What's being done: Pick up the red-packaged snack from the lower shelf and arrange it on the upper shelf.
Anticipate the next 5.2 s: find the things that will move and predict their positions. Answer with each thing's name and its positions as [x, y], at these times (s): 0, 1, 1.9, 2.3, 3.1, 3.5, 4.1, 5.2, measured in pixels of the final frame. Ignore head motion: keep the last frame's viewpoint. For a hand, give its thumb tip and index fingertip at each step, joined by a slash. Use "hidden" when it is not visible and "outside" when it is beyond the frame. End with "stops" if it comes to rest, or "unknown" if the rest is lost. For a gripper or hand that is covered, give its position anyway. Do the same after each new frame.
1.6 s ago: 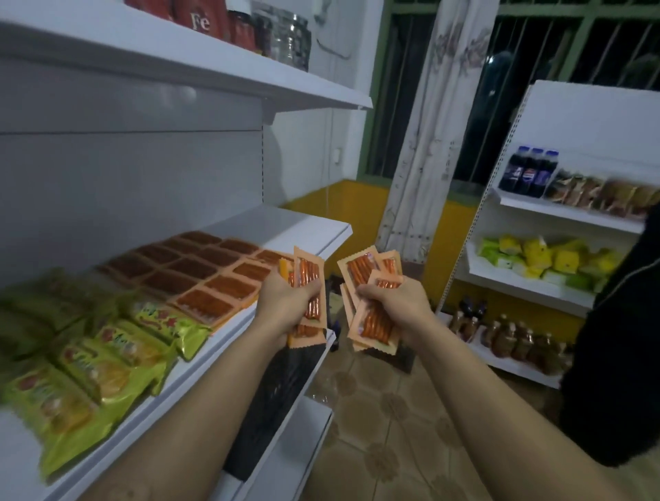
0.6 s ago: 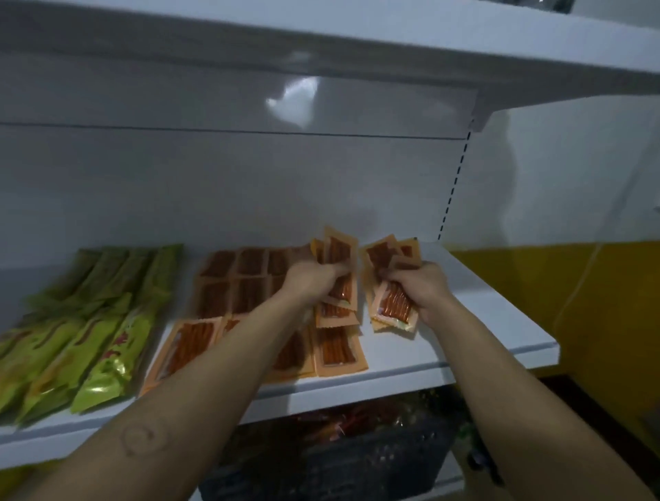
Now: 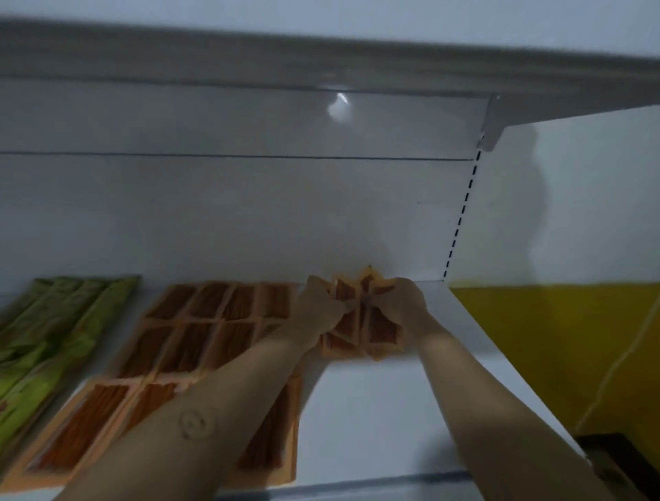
bunch of orange snack packets: [381, 315] [378, 319] [325, 316] [325, 316] [325, 316] [361, 319] [357, 321] [362, 318]
orange spicy-strip snack packet: [343, 310] [337, 294] [158, 284] [176, 299] stops
orange spicy-strip snack packet: hidden hidden hidden hidden hidden [340, 313] [288, 276] [244, 277]
orange spicy-strip snack packet: hidden hidden hidden hidden hidden hidden [330, 326] [342, 310]
left hand: [357, 300]/[332, 293] [339, 301]/[320, 301] [162, 286]/[145, 284] [173, 287]/[174, 280] [228, 309]/[235, 292] [348, 321]/[325, 302] [278, 278]/[285, 264] [231, 271]/[232, 271]
right hand: [360, 296]/[373, 303] [370, 311]/[390, 286] [210, 280]/[222, 268] [207, 286]/[224, 275] [279, 282]/[293, 269] [337, 298]/[366, 295] [320, 299]/[340, 282] [337, 300]/[357, 301]

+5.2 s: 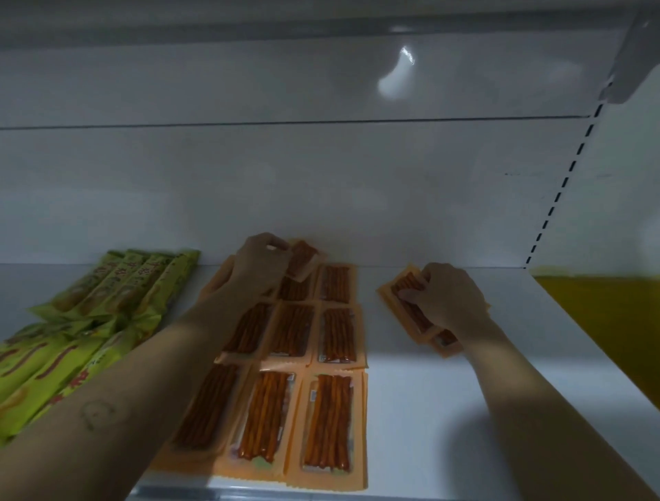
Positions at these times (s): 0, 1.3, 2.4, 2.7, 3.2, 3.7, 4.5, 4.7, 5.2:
bunch of orange snack packets: [431, 310] [445, 302] [438, 316] [441, 314] [434, 311] stops
orange spicy-strip snack packet: [300, 258] [300, 279] stops
orange spicy-strip snack packet: [411, 301] [337, 280] stops
orange spicy-strip snack packet: hidden hidden [414, 298] [409, 302] [368, 300] [218, 296] [206, 325] stops
orange spicy-strip snack packet: hidden hidden hidden [444, 294] [443, 290] [294, 285] [239, 332] stops
left hand: [288, 251]/[288, 251] [299, 292]/[301, 278] [438, 310]/[406, 322] [406, 313]/[403, 292] [348, 288]/[374, 295] [200, 301]/[202, 280] [202, 346]/[212, 325] [207, 350]/[209, 327] [244, 334]/[250, 306]
right hand: [401, 287]/[425, 290] [334, 270]/[357, 262] [437, 294]/[441, 286] [445, 288]/[448, 293] [463, 284]/[447, 295] [302, 287]/[301, 268] [215, 359]/[244, 322] [226, 349]/[233, 323] [303, 322]/[306, 296]

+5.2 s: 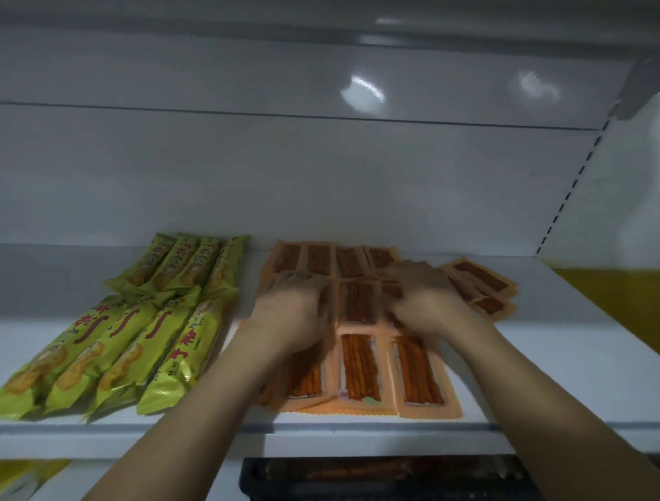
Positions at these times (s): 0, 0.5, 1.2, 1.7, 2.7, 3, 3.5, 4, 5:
bunch of orange snack packets: [478, 288] [478, 288] [478, 290] [483, 293] [493, 281] [493, 281] [493, 281] [493, 281] hidden
orange spicy-strip snack packet: hidden hidden [463, 284] [466, 286] [375, 240] [334, 262] [369, 299] [370, 299] [361, 298]
orange spicy-strip snack packet: hidden hidden hidden [492, 289] [417, 226] [406, 255] [405, 300] stops
left hand: [332, 300]/[329, 278] [494, 303]/[480, 284] [488, 299]/[470, 292] [470, 300]/[455, 296] [378, 246]/[374, 212] [337, 271]/[335, 246] [368, 298]/[366, 277] [383, 303]/[383, 284] [470, 290]/[452, 286]
right hand: [378, 293]/[373, 272] [491, 275]/[486, 263] [473, 284]/[483, 278] [485, 291]/[508, 294] [404, 224]/[403, 222] [401, 246]/[409, 260] [399, 297]/[413, 297] [400, 284]/[401, 278] [466, 290]/[477, 281]

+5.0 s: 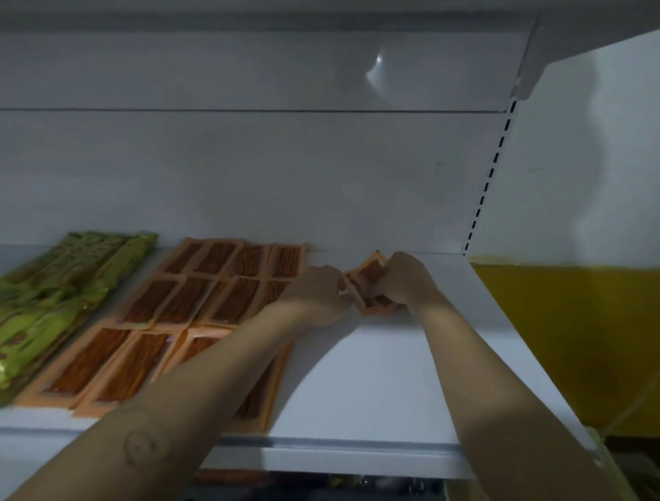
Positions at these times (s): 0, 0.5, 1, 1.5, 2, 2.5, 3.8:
orange spicy-strip snack packet: [354, 291] [306, 246] [93, 348] [75, 361] [76, 354] [73, 376] hidden
orange spicy-strip snack packet: [373, 280] [337, 241] [154, 342] [115, 364] [120, 363] [114, 367] hidden
left hand: [352, 292]/[342, 287] [317, 260]/[308, 222] [89, 351]/[99, 323] [67, 364]/[94, 343] [78, 370]/[92, 360] [91, 325]/[100, 312] outside
right hand: [361, 291]/[380, 281] [318, 245]/[324, 246] [148, 323]/[164, 292] [104, 349]/[135, 328] [101, 363]/[128, 339] [132, 316]/[159, 284] outside

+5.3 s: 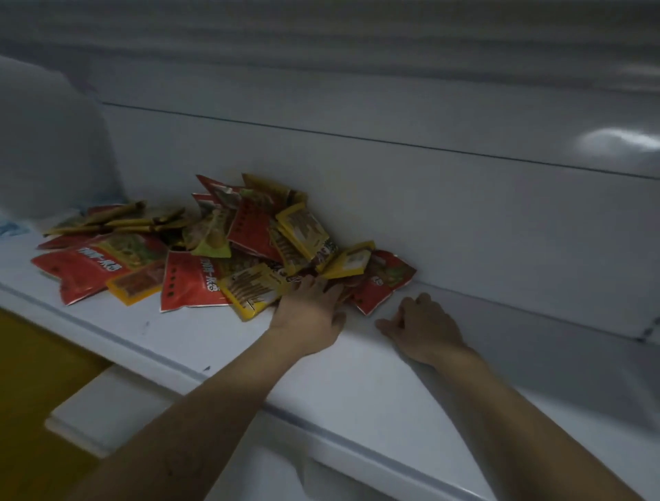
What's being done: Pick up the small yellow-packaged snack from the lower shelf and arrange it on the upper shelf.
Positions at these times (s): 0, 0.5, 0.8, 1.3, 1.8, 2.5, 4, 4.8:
stack of orange snack packets: hidden [385, 330] [396, 345] [373, 302] [379, 285] [368, 303] [385, 311] [383, 299]
red snack bag: [378, 280] [378, 280] [389, 283] [414, 310] stops
left hand: [341, 314]/[335, 290] [333, 290]/[343, 269] [339, 289]/[346, 283] [350, 316]/[363, 292] [343, 312]/[354, 288] [301, 311]/[293, 298] [337, 323]/[332, 319] [300, 312]/[323, 284]
right hand: [375, 319]/[399, 315] [354, 309]/[376, 299] [363, 328]/[392, 316] [365, 278]/[362, 283] [375, 257]/[365, 264] [367, 264]/[369, 281] [375, 272]/[377, 285] [373, 269]/[376, 266]

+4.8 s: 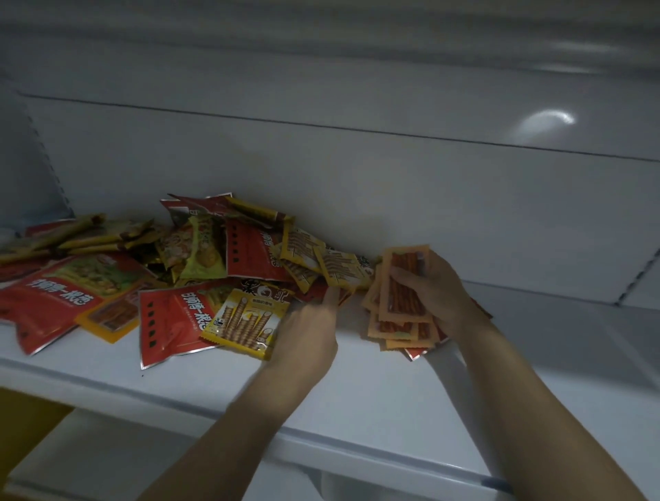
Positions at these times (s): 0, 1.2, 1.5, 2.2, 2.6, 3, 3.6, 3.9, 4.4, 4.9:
stack of orange snack packets: [403, 299] hidden hidden hidden hidden outside outside outside stops

